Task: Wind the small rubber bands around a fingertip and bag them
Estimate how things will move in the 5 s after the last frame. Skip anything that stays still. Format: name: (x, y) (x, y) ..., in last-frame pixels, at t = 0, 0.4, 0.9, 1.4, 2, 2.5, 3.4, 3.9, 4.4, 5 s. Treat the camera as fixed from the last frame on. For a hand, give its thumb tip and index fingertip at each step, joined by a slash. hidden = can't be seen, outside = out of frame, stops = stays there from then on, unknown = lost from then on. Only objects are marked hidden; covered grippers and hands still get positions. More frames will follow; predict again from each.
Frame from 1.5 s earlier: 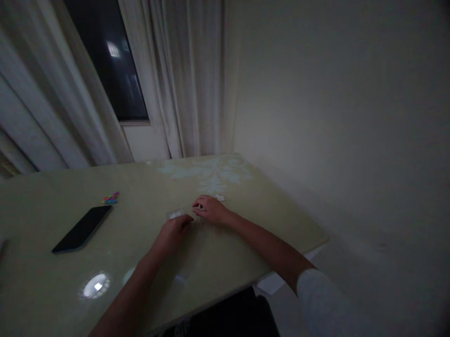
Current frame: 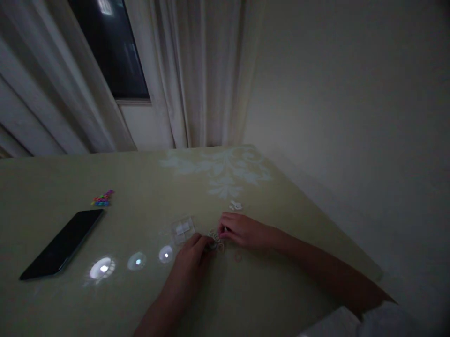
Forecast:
left hand: (210, 250)/(216, 247) (209, 255)/(218, 236) (207, 246)/(217, 237) (202, 266)/(212, 239) (210, 245)/(219, 238) (204, 256)/(211, 239) (195, 245)/(206, 240) (210, 285)/(216, 286) (210, 257)/(219, 253) (209, 252)/(214, 254)
right hand: (219, 236)/(219, 238) (226, 262)/(213, 240) (221, 242)/(215, 241) (230, 260)/(217, 233) (221, 238)/(215, 239) (222, 258)/(215, 230) (227, 235)/(216, 230) (224, 240)/(219, 237) (221, 261)/(213, 242) (222, 249)/(216, 244)

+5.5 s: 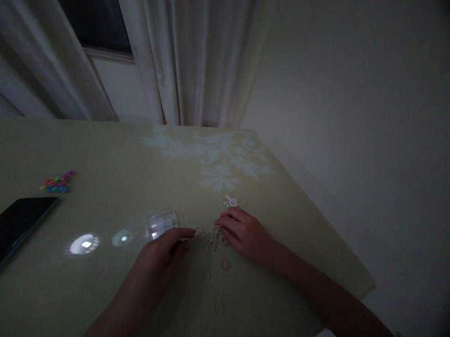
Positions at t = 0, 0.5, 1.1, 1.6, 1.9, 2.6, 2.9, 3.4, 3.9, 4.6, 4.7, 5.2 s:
bunch of light blue rubber bands: hidden hidden hidden (200, 232) (194, 239) (191, 246) (191, 249) (191, 249) (199, 251) (191, 243) stops
left hand: (186, 242)/(196, 238) (187, 254)/(202, 255) (188, 238)/(190, 247) (193, 241)/(197, 235) (193, 240)/(193, 240) (194, 241)/(188, 246) (197, 243)/(185, 252) (194, 245)/(196, 243) (201, 248)/(203, 246) (189, 241)/(187, 242) (188, 242)/(186, 246) (191, 244)/(194, 241)
right hand: (220, 232)/(215, 230) (212, 244)/(213, 244) (212, 242)/(210, 240) (211, 240)/(208, 234) (202, 239)/(201, 237) (208, 239)/(208, 238) (207, 238)/(208, 235) (211, 235)/(211, 235) (207, 245)/(208, 249) (209, 240)/(208, 238) (207, 241)/(208, 236) (213, 244)/(213, 244)

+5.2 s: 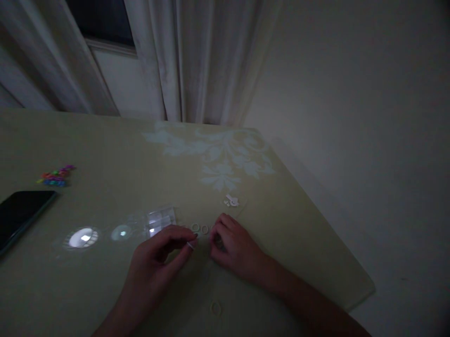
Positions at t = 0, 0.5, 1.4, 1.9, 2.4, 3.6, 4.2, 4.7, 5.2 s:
bunch of light blue rubber bands: (191, 245) (195, 245) (196, 246) (196, 248) (194, 246) (191, 254) (198, 253) (197, 256) (199, 258)
left hand: (191, 244)/(193, 241) (194, 244)/(197, 244) (193, 245)/(201, 242) (191, 246)/(202, 243) (191, 244)/(200, 239) (195, 248)/(198, 247) (197, 251)/(201, 251) stops
right hand: (212, 244)/(212, 243) (213, 238)/(215, 240) (210, 239)/(211, 246) (210, 239)/(210, 246) (209, 239)/(210, 239) (205, 268)/(205, 258) (207, 254)/(208, 251) (207, 249)/(207, 248) (212, 252)/(213, 252)

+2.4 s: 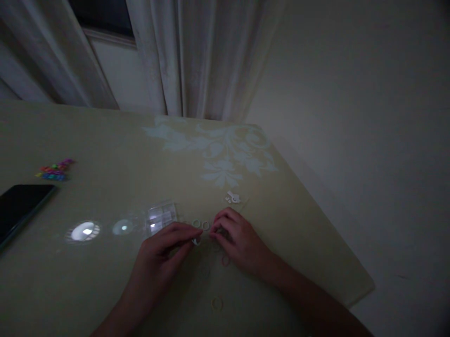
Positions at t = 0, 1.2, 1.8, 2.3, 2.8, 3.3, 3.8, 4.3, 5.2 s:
bunch of light blue rubber bands: (195, 242) (193, 250) (199, 250) (198, 252) (200, 254) (196, 248) (195, 245) (199, 248) (201, 250)
left hand: (192, 240)/(201, 235) (196, 244)/(199, 244) (198, 247)/(202, 247) (197, 248)/(203, 248) (199, 250)/(204, 247) (195, 247)/(199, 246) (195, 243)/(200, 241) (196, 246)/(201, 245) (197, 248)/(205, 245)
right hand: (210, 235)/(211, 235) (206, 263)/(206, 254) (208, 250)/(209, 247) (208, 244)/(208, 243) (213, 248)/(214, 248) (209, 233)/(206, 232) (200, 232)/(201, 231) (213, 232)/(215, 235) (205, 256)/(208, 253)

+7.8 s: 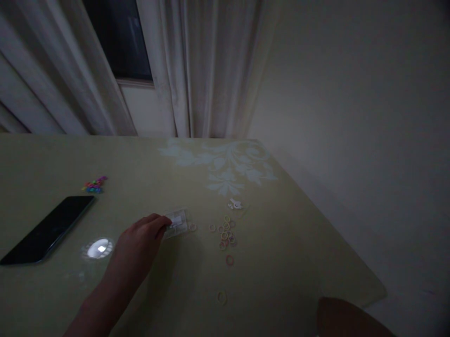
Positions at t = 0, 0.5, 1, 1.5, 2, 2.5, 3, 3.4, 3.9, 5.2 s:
bunch of yellow rubber bands: hidden hidden hidden (211, 245) (212, 241) (210, 241) (209, 245) (207, 246) (211, 250) (209, 256)
yellow rubber band: (222, 298) (222, 298) (222, 298) (222, 298) (222, 298) (222, 298) (222, 298) (222, 298) (222, 298) (221, 259)
left hand: (162, 227)/(171, 227) (167, 231)/(178, 220) (215, 260)/(226, 254) (210, 252)/(214, 249) (207, 246)/(214, 246) (203, 247)/(212, 240) (205, 245)/(212, 240) (204, 244)/(213, 242) (207, 246)/(214, 246) (206, 251)/(213, 252)

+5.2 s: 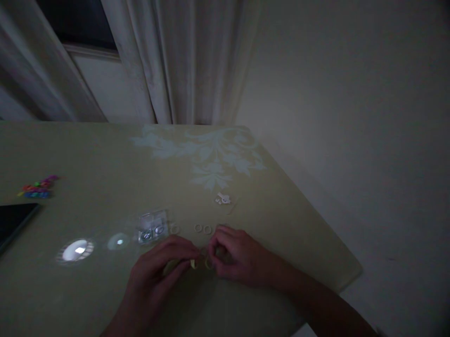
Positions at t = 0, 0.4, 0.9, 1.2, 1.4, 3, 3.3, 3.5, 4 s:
bunch of yellow rubber bands: (193, 264) (198, 265) (198, 260) (199, 257) (200, 256) hidden hidden hidden hidden
left hand: (190, 257)/(198, 259) (189, 261)/(201, 261) (192, 258)/(199, 257) (195, 256)/(202, 256) (194, 254)/(201, 254) (164, 216)/(161, 209) (169, 221)/(169, 211) (172, 222)/(171, 212) (168, 222)/(168, 211)
right hand: (209, 268)/(212, 264) (209, 247)/(209, 248) (223, 243)/(222, 240) (225, 237)/(225, 234) (221, 239)/(221, 236) unknown

